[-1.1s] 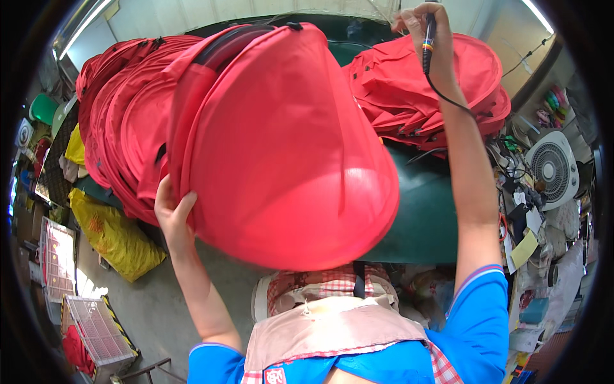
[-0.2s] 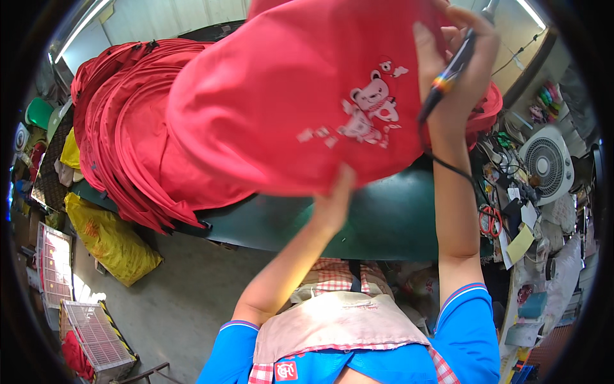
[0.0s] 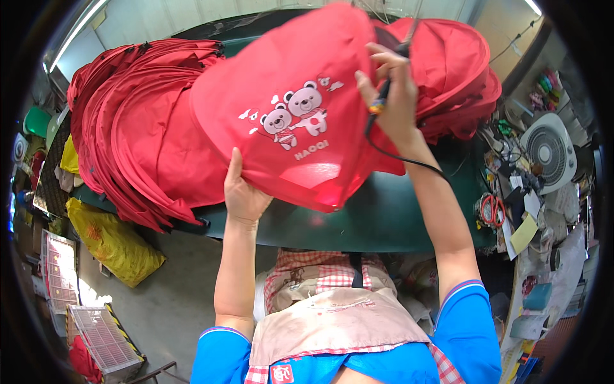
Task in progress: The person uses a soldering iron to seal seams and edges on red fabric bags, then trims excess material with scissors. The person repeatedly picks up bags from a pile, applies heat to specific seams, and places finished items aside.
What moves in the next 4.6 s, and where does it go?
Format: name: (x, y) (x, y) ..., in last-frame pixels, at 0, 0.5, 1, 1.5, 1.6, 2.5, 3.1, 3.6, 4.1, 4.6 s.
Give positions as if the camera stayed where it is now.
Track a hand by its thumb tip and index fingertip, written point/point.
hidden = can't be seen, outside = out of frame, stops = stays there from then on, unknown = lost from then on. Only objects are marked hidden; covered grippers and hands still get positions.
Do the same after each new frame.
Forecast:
black soldering iron: (391, 74) (423, 142) (361, 229) (391, 158) (365, 159) (363, 234) (460, 203) (489, 222) (456, 183) (337, 147)
red fabric bag with bear print: (293, 110) (303, 114) (311, 118) (316, 123) (315, 126) (339, 110) (363, 108) (407, 58) (394, 61) (394, 61)
red fabric bag: (165, 149) (165, 149) (165, 149) (165, 149) (165, 149) (165, 149) (165, 149) (165, 149) (165, 149) (199, 105)
left hand: (244, 146)/(276, 131) (320, 183)/(311, 165) (327, 180)/(320, 166) (337, 190)/(330, 174) (341, 194)/(331, 178) (342, 164)/(334, 167) (368, 188)/(365, 162) (445, 79)/(440, 84) (209, 121)/(183, 104) (248, 169)/(212, 150)
right hand: (365, 73)/(375, 60) (397, 163)/(394, 141) (352, 217)/(344, 203) (365, 165)/(367, 165) (346, 159)/(350, 158) (351, 215)/(346, 205) (477, 200)/(454, 191) (501, 223)/(486, 211) (473, 183)/(453, 173) (319, 151)/(319, 141)

